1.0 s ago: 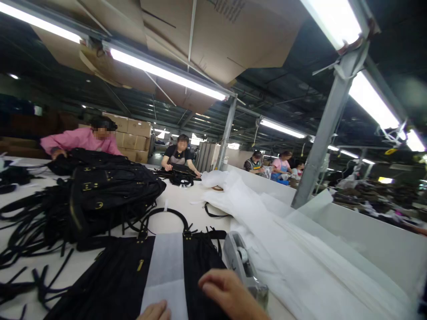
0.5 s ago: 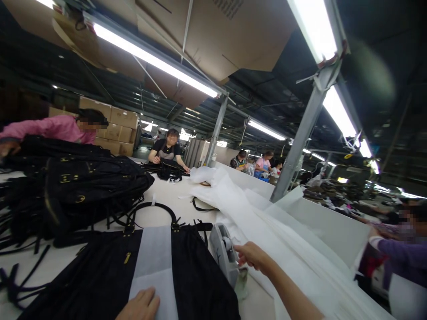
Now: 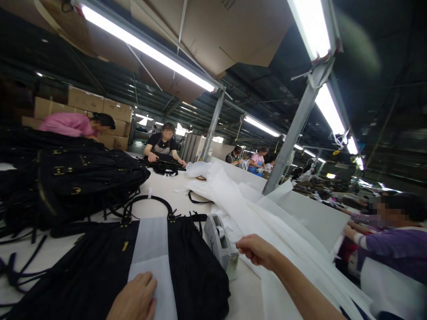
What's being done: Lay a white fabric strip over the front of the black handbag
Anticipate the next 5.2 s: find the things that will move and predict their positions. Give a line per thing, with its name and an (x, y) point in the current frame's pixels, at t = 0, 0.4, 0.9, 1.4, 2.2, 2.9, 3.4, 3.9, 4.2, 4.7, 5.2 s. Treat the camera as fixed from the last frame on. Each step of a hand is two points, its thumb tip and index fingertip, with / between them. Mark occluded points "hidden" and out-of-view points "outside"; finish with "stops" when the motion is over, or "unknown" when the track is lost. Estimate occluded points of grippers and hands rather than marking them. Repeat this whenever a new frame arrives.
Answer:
piece of clear tape: (235, 246) (216, 278) (163, 260) (161, 260) (162, 255) hidden hidden hidden hidden hidden hidden
piece of clear tape: hidden hidden hidden hidden hidden hidden (240, 266) (147, 266) (134, 266) stops
right hand: (237, 251)/(240, 255) (211, 276)/(214, 279) (162, 253)/(164, 256) (165, 253)/(166, 248) (163, 248)/(170, 238) (228, 236)/(230, 249) (241, 265)/(245, 271) (152, 258)/(153, 262) (133, 259)/(137, 264) (132, 259)/(137, 265) (133, 262)/(136, 267)

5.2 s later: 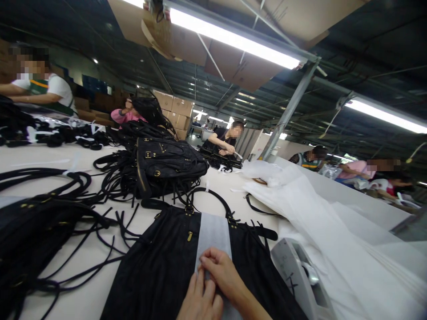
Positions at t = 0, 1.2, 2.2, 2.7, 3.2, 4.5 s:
piece of clear tape: (201, 261) (200, 261) (208, 261) (211, 264) (212, 268) (203, 265)
left hand: (213, 303)/(213, 300) (213, 303)/(217, 295) (216, 315)/(215, 302) (196, 292)/(206, 287) (198, 291)/(209, 290) (212, 311)/(206, 315)
right hand: (200, 259)/(202, 263) (200, 257)/(201, 262) (210, 255)/(212, 261) (215, 260)/(216, 266) (215, 261)/(216, 268) (202, 260)/(203, 264)

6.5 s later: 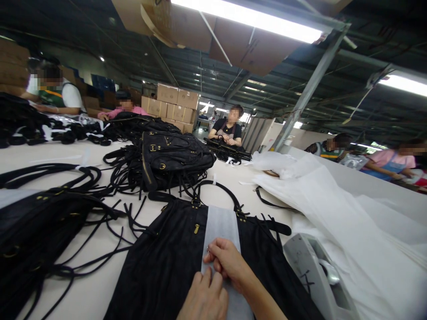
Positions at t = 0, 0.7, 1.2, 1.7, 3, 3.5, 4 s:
piece of clear tape: (207, 252) (207, 248) (215, 241) (208, 251) (212, 244) (207, 251) (207, 251)
right hand: (207, 245)/(209, 251) (208, 240)/(209, 247) (214, 240)/(217, 246) (208, 248)/(211, 255) (215, 233)/(217, 234) (204, 244)/(213, 235) (203, 258)/(211, 235)

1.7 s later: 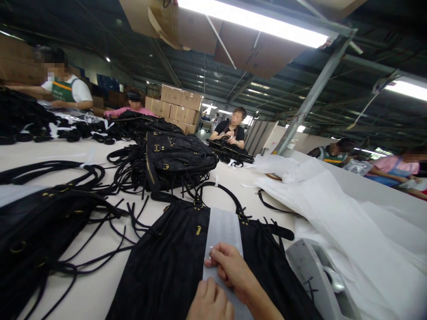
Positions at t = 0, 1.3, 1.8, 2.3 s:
left hand: (224, 304)/(219, 303) (220, 296)/(218, 297) stops
right hand: (210, 250)/(213, 257) (217, 235)/(219, 236) (206, 246)/(215, 237) (204, 260)/(213, 237)

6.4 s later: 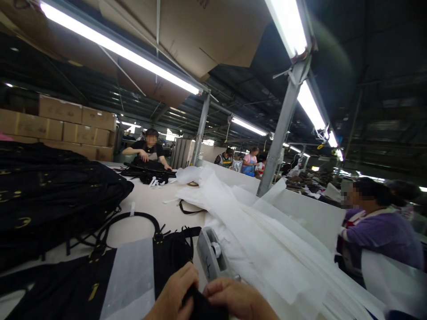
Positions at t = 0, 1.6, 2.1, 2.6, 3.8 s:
black handbag: (130, 282) (138, 265) (134, 268) (130, 275) (126, 294)
left hand: (190, 299)/(193, 297) (178, 271)/(181, 281) (178, 269)/(180, 279) (188, 296)/(188, 298) (192, 303)/(208, 283)
right hand: (206, 304)/(204, 313) (179, 260)/(177, 265) unknown

